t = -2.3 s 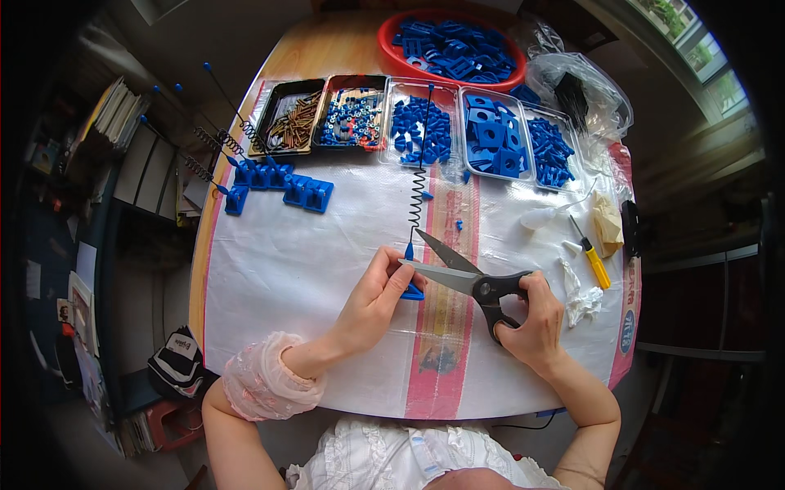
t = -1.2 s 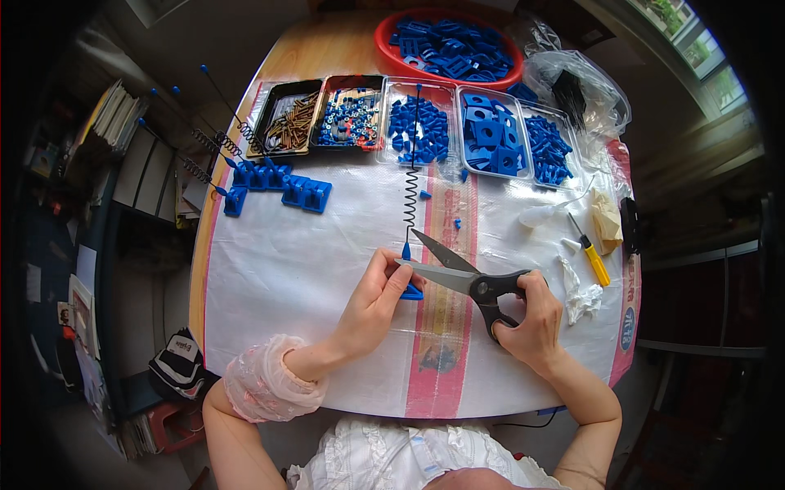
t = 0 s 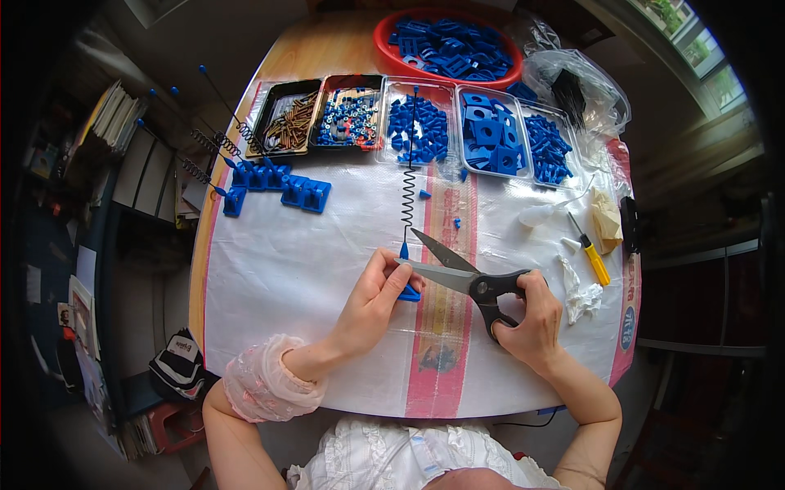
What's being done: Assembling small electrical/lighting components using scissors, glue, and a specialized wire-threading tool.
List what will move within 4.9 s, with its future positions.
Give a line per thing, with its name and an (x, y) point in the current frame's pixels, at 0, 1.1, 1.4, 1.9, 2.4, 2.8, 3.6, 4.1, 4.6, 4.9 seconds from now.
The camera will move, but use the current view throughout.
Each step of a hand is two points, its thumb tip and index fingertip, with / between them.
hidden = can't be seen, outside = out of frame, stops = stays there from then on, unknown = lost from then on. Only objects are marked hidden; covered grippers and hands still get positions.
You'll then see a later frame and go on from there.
black-handled scissors: hidden (510, 267) (510, 266) (503, 268) (482, 285) (487, 288) (490, 282) (496, 278) (494, 271) (487, 277)
coiled wire antenna with blue base: (405, 244) (408, 247) (406, 247) (404, 239) (401, 234) (398, 233) (376, 228) (371, 224) (396, 232) (400, 235)
left hand: (404, 264)/(412, 271) (401, 255)/(409, 272) (394, 252)/(410, 268) (394, 259)/(409, 261) (405, 263)/(412, 253) (392, 254)/(404, 253) (403, 260)/(387, 249) (400, 254)/(384, 243) (398, 255)/(412, 244) (404, 260)/(419, 249)

